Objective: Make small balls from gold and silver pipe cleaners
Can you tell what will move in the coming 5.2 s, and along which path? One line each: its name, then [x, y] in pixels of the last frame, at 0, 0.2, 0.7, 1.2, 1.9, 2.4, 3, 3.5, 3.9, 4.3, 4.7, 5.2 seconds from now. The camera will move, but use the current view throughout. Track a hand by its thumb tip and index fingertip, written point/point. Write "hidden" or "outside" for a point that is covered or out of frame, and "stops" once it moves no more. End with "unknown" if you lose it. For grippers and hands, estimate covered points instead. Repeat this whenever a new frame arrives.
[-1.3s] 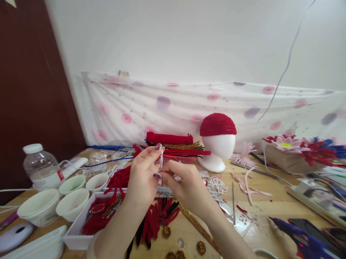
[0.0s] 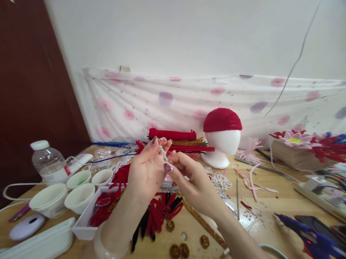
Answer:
silver tinsel pipe cleaner: [164, 156] [167, 165] [169, 163] [179, 161] [182, 166] [175, 161] [179, 153] [173, 171] [175, 156] [171, 153] [172, 151] [182, 154]
left hand: [159, 139]/[154, 143] [155, 136]/[151, 143] [154, 137]/[151, 141] [163, 142]/[154, 143] [175, 164]/[177, 167] [168, 158]/[169, 165] [176, 149]/[174, 150] [171, 172]/[173, 178] [172, 154]/[168, 156] [171, 149]/[164, 150] [173, 150]/[168, 154] [174, 149]/[180, 158]
right hand: [165, 168]/[167, 176] [153, 189]/[163, 177] [160, 179]/[168, 170] [183, 167]/[187, 155] [190, 159]/[183, 163] [191, 158]/[183, 163] [181, 159]/[175, 157] [181, 166]/[174, 173] [183, 160]/[173, 162] [173, 160]/[167, 157] [173, 158]/[167, 156] [185, 158]/[184, 161]

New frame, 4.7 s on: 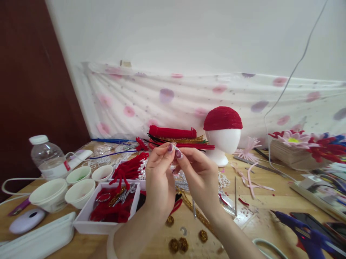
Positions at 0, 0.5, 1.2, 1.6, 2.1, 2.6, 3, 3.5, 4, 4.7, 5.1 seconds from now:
silver tinsel pipe cleaner: [175, 147] [185, 151] [181, 157] [177, 152] [178, 149] [179, 159] [181, 172] [183, 167] [176, 152] [175, 154] [186, 156]
left hand: [176, 147]/[171, 151] [176, 146]/[182, 155] [178, 149]/[172, 164] [170, 147]/[171, 161] [172, 152]/[179, 158] [176, 151]/[176, 160] [183, 168]/[175, 180] [182, 164]/[173, 174] [169, 142]/[170, 155] [169, 151]/[174, 158] [181, 149]/[181, 161]
right hand: [176, 155]/[170, 152] [188, 155]/[187, 158] [181, 159]/[183, 169] [175, 156]/[173, 158] [178, 156]/[175, 156] [181, 164]/[180, 168] [181, 179]/[180, 178] [182, 170]/[184, 174] [180, 157]/[178, 163] [177, 159]/[174, 165] [189, 161]/[187, 168]

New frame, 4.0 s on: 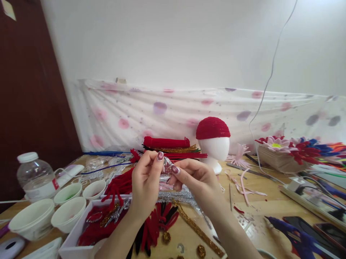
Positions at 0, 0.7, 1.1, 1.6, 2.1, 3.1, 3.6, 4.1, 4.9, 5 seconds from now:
silver tinsel pipe cleaner: [167, 163] [167, 165] [177, 167] [171, 193] [171, 186] [170, 164] [175, 166] [171, 165] [169, 175] [171, 174]
left hand: [161, 154]/[162, 167] [161, 163]/[166, 169] [172, 160]/[173, 171] [168, 192]/[169, 200] [165, 186]/[164, 196] [170, 159]/[162, 160] [171, 163]/[172, 166] [165, 162]/[171, 159] [167, 174]/[167, 180] [169, 174]/[169, 177]
right hand: [170, 168]/[169, 174] [169, 170]/[166, 176] [179, 171]/[178, 177] [176, 196]/[184, 206] [179, 188]/[177, 192] [170, 164]/[169, 169] [175, 165]/[177, 172] [173, 162]/[176, 170] [172, 173]/[168, 180] [173, 173]/[172, 179]

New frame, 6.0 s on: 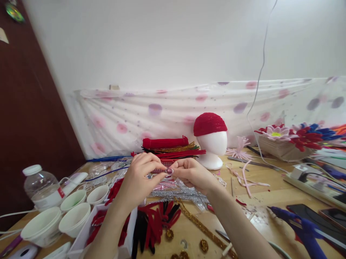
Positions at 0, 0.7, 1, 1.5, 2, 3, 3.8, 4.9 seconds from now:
silver tinsel pipe cleaner: [168, 172] [171, 169] [174, 173] [164, 161] [162, 160] [167, 169] [165, 164] [164, 164]
left hand: [165, 169]/[167, 171] [167, 165]/[170, 169] [168, 172]/[174, 181] [159, 158]/[161, 166] [158, 162]/[162, 165] [162, 168]/[161, 177] [163, 164]/[162, 169] [164, 165]/[163, 169]
right hand: [165, 173]/[171, 174] [168, 172]/[173, 172] [174, 175]/[181, 176] [165, 162]/[174, 171] [163, 163]/[171, 169] [167, 166]/[171, 175] [166, 165]/[172, 170] [165, 166]/[170, 173]

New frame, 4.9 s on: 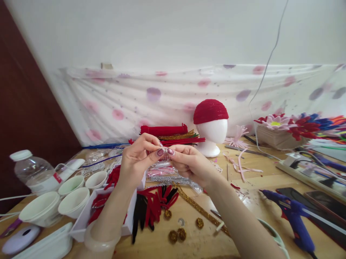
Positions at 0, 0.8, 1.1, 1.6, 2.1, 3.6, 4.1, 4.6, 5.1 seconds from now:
silver tinsel pipe cleaner: [165, 150] [167, 147] [166, 145] [168, 145] [165, 155] [164, 145] [168, 146] [165, 157] [168, 156]
left hand: [165, 150]/[164, 154] [164, 148]/[165, 152] [165, 146]/[167, 148] [164, 146]/[170, 141] [162, 152]/[164, 155] [164, 146]/[159, 150] [166, 148]/[167, 148] [162, 154]/[164, 160] [165, 158]/[165, 166]
right hand: [166, 152]/[171, 159] [168, 150]/[177, 155] [169, 148]/[179, 154] [170, 146]/[179, 152] [166, 153]/[167, 158] [166, 151]/[174, 156] [171, 147]/[178, 153] [163, 157]/[168, 160] [170, 152]/[174, 158]

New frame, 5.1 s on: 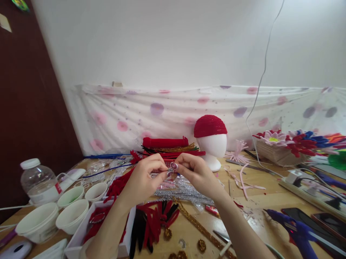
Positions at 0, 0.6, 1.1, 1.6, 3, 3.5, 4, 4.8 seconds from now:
silver tinsel pipe cleaner: [170, 169] [170, 164] [169, 166] [177, 154] [181, 144] [190, 150] [186, 150] [182, 173]
left hand: [167, 170]/[167, 179] [163, 164]/[168, 166] [171, 165]/[170, 166] [155, 156]/[151, 154] [158, 158]/[154, 158] [172, 164]/[169, 166] [169, 164]/[166, 166] [177, 175]/[183, 181]
right hand: [172, 165]/[176, 171] [173, 165]/[173, 176] [167, 168]/[170, 173] [204, 142]/[210, 153] [204, 140]/[205, 153] [177, 158]/[172, 165] [185, 157]/[182, 166] [184, 166]/[185, 170]

